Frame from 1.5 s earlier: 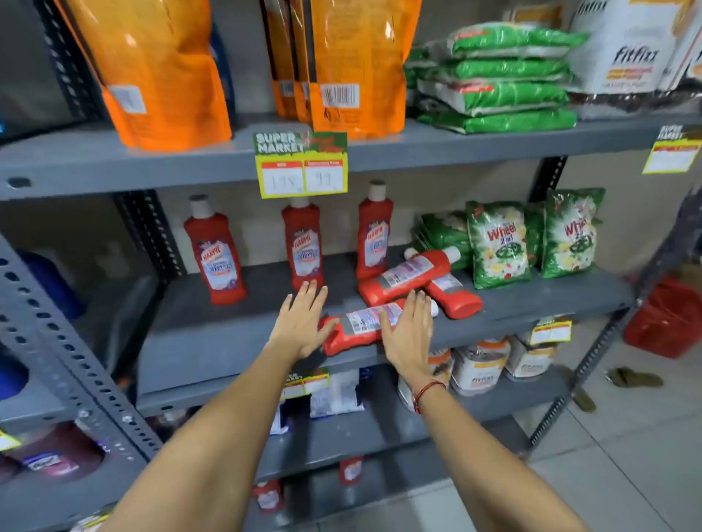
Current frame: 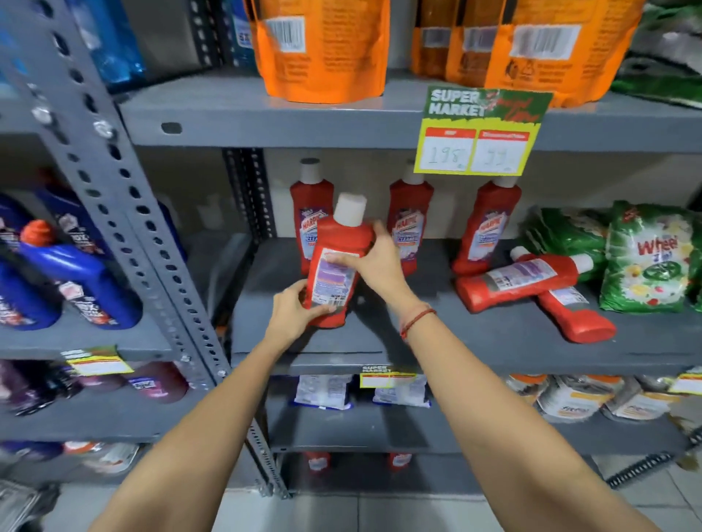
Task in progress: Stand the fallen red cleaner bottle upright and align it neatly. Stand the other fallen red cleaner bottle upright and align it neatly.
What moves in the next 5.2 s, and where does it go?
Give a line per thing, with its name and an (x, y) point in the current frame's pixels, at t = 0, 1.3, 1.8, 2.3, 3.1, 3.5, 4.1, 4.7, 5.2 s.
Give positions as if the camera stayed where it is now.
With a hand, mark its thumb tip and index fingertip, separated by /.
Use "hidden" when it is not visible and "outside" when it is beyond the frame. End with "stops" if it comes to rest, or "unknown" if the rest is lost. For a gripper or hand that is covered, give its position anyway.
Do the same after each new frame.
red Harpic cleaner bottle: (336, 267) (312, 261) stops
red Harpic cleaner bottle: (520, 280) (520, 280) (520, 280) (521, 279) (469, 254) (423, 263) (424, 255) (419, 263) (418, 266)
left hand: (337, 310)/(324, 289) (317, 307)/(313, 289) (307, 307)/(301, 289) (426, 286)/(417, 273) (464, 287)/(453, 267) (426, 298)/(413, 278) (433, 303)/(408, 282) (405, 306)/(403, 285) (401, 312)/(403, 294)
right hand: (326, 259)/(356, 230) (310, 280)/(322, 253) (306, 285)/(325, 267) (513, 278)/(518, 293) (471, 266)/(475, 246) (427, 276)/(428, 256) (428, 264)/(432, 279) (416, 281)/(431, 264) (415, 282)/(429, 268)

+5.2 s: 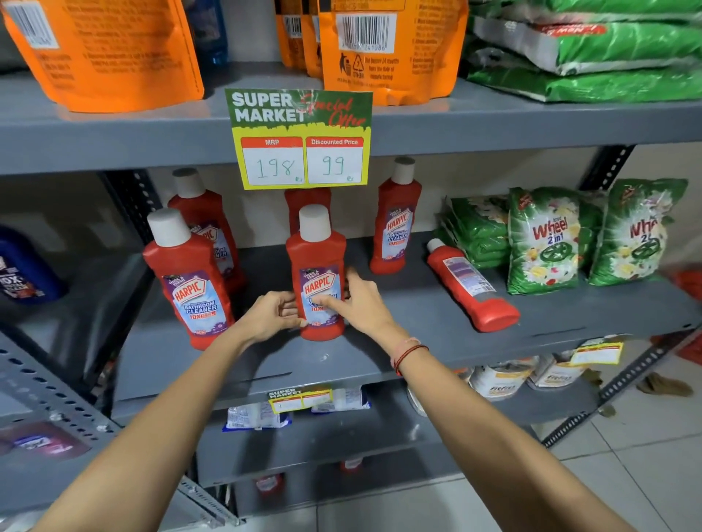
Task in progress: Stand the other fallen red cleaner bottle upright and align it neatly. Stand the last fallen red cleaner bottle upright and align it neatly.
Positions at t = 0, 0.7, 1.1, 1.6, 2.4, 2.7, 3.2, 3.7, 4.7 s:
red Harpic cleaner bottle: (469, 285) (467, 279) (462, 292) (427, 262) (428, 268) (422, 261) (421, 265) (435, 290) (438, 294)
left hand: (307, 327)/(310, 307) (445, 292)/(435, 293) (462, 276)/(446, 275) (432, 262)/(411, 235) (433, 333)/(411, 304) (428, 320)/(408, 290) (406, 317)/(398, 297) (418, 344)/(410, 322) (308, 307)/(303, 294)
right hand: (314, 296)/(332, 277) (455, 307)/(498, 280) (451, 330)/(487, 307) (411, 302)/(431, 271) (422, 279)/(448, 305) (434, 275)/(425, 302) (411, 298)/(423, 280) (423, 325)/(438, 306) (327, 305)/(331, 291)

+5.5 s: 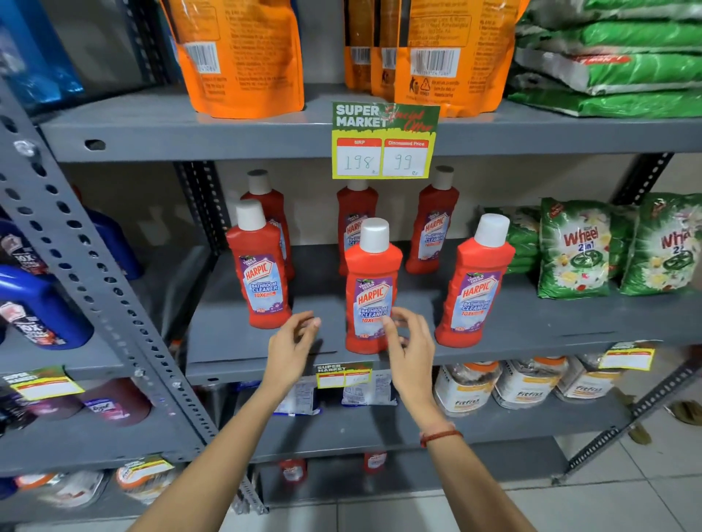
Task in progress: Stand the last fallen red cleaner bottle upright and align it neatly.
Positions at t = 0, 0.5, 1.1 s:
red Harpic cleaner bottle: (260, 270) (260, 270) (262, 292)
left hand: (317, 321)/(316, 315) (248, 290)/(231, 281) (255, 316)/(255, 309)
right hand: (386, 320)/(387, 311) (279, 287)/(298, 268) (274, 302)/(279, 291)

